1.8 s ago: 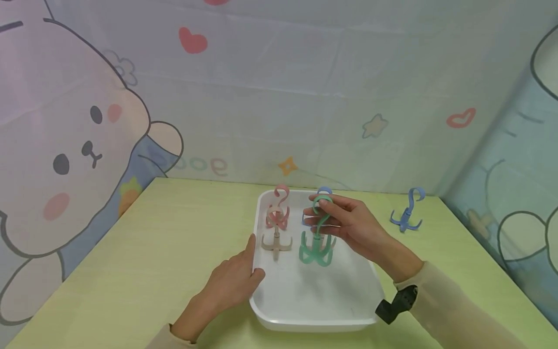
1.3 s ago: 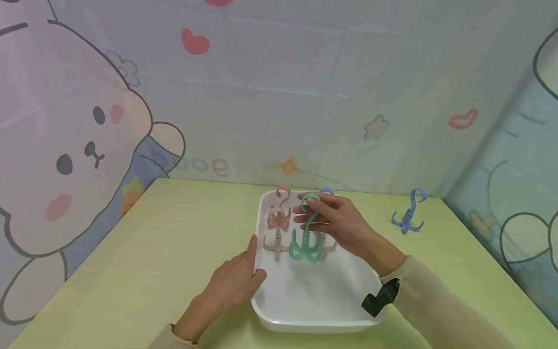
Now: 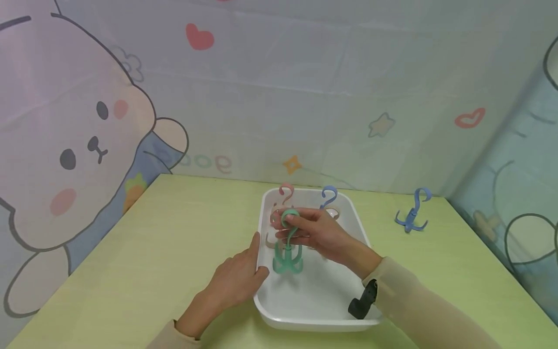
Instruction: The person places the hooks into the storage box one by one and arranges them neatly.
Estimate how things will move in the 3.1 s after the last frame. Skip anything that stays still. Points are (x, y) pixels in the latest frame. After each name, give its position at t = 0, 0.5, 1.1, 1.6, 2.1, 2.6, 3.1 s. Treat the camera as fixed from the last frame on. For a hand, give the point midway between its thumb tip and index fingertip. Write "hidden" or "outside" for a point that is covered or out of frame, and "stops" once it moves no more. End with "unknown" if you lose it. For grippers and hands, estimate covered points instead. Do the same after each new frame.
green plastic hook: (288, 251) (284, 258) (282, 264) stops
right hand: (280, 215) (276, 223) (272, 232) (271, 238) (271, 241) (281, 220) (299, 201)

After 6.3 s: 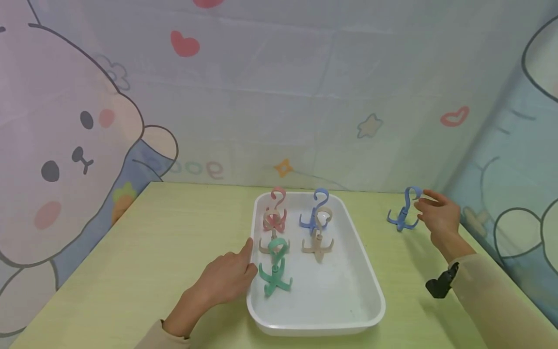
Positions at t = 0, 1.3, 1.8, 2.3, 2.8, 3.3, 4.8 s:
right hand: (408, 195) (404, 193) (398, 192) (396, 192) (391, 194) stops

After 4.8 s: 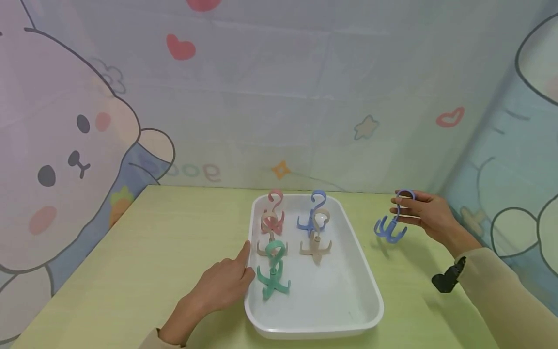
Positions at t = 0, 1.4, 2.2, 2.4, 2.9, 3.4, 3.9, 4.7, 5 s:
blue plastic hook: (394, 221) (386, 222) (380, 222) (377, 224) (374, 225) (370, 229) (364, 235) (357, 246) (354, 249)
right hand: (388, 196) (379, 195) (373, 194) (369, 194) (364, 195) (361, 197) (354, 203) (348, 212) (346, 215)

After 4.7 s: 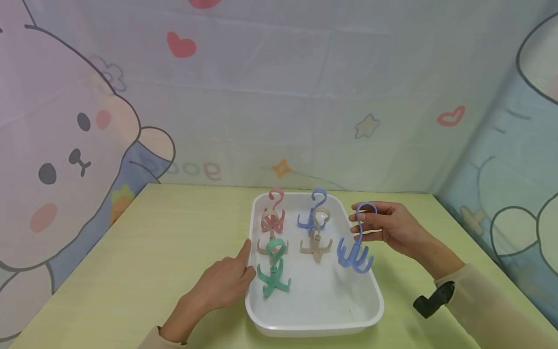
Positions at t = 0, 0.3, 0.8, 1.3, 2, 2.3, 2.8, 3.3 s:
blue plastic hook: (357, 244) (355, 247) (352, 251) (349, 256) (340, 265) (335, 269) (332, 274) (332, 275)
right hand: (349, 211) (346, 214) (344, 218) (340, 224) (332, 233) (326, 241) (322, 248) (323, 249)

